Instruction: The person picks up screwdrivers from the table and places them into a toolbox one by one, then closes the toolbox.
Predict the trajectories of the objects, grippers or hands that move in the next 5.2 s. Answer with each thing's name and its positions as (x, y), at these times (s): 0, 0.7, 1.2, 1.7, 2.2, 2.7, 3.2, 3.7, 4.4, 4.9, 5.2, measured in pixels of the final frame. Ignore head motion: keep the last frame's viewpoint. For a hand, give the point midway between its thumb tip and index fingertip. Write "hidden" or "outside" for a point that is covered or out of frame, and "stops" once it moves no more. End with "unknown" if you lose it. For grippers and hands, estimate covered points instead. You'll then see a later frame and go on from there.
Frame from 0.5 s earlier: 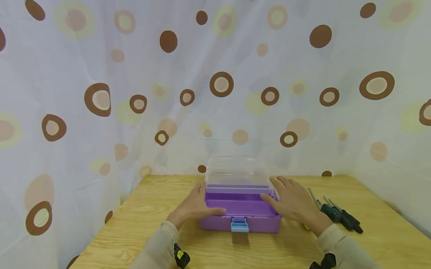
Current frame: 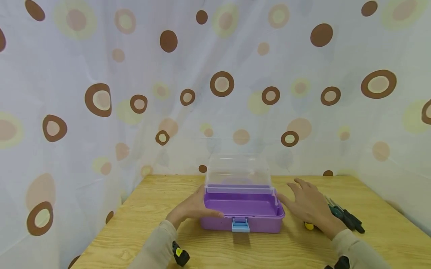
black and yellow screwdriver: (308, 225) (308, 225) (308, 225) (302, 210) (303, 210) (304, 204) (307, 196) (309, 190) (310, 181) (299, 177) (290, 176)
right hand: (285, 187) (299, 208) (302, 213) (304, 216) (308, 216) (310, 210) (314, 202) (318, 192) (322, 180) (310, 179) (302, 177)

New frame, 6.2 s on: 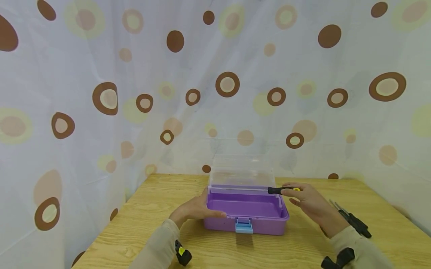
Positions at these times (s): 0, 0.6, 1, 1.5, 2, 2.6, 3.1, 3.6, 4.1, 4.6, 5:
black and yellow screwdriver: (270, 191) (262, 197) (260, 201) (258, 202) (251, 213) stops
right hand: (281, 189) (273, 195) (272, 197) (268, 196) (271, 190) (274, 189) (279, 189) (288, 189) (300, 191) (305, 195) (311, 201)

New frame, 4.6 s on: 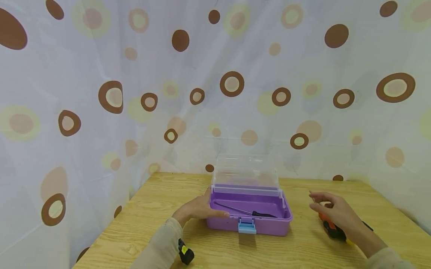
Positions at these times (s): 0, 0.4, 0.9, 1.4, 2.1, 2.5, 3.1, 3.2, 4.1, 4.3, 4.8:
orange-handled screwdriver: (322, 217) (322, 217) (322, 217) (324, 216) (326, 216) (325, 212) (323, 202) (323, 200) (318, 194) (317, 192) (310, 189)
right hand: (309, 197) (315, 202) (323, 215) (325, 225) (328, 222) (329, 217) (332, 205) (332, 203) (330, 195) (329, 193) (323, 190)

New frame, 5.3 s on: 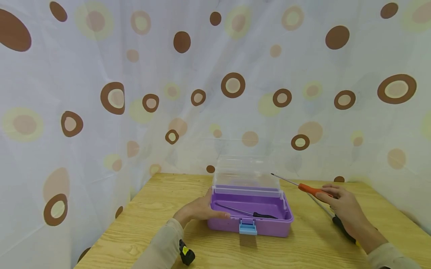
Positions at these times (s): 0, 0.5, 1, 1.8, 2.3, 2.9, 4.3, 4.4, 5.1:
orange-handled screwdriver: (304, 188) (291, 188) (277, 194) (263, 199) (262, 210) hidden hidden hidden hidden
right hand: (317, 190) (305, 189) (291, 193) (276, 196) (272, 202) (278, 195) (297, 194) (298, 194) (313, 198)

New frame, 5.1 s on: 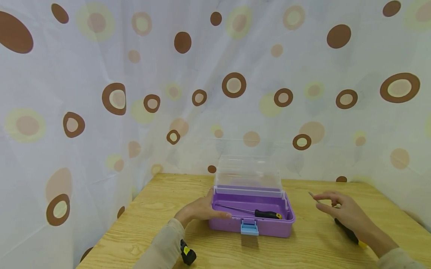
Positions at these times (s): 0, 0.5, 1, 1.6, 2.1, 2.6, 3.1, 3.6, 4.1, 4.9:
large black and yellow screwdriver: (337, 222) (337, 222) (337, 222) (337, 222) (337, 222) (337, 222) (338, 221) (338, 218) (339, 213) (342, 205)
right hand: (315, 198) (324, 201) (331, 203) (342, 210) (346, 218) (345, 223) (346, 228) (348, 226) (353, 217) (360, 202)

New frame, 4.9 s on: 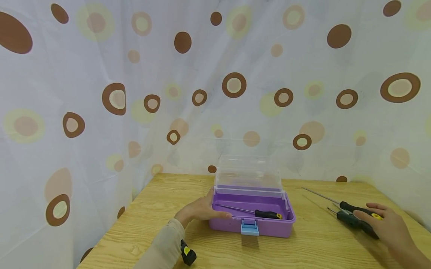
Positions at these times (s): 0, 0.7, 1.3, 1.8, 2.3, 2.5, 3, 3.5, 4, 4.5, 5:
large black and yellow screwdriver: (343, 205) (343, 198) (332, 192) (320, 191) (308, 191) (304, 190) (293, 193) (280, 193) (271, 197) (266, 200) (260, 214)
right hand: (360, 202) (361, 195) (347, 196) (335, 192) (324, 192) (319, 191) (308, 192) (296, 192) (285, 193) (279, 193) (273, 197)

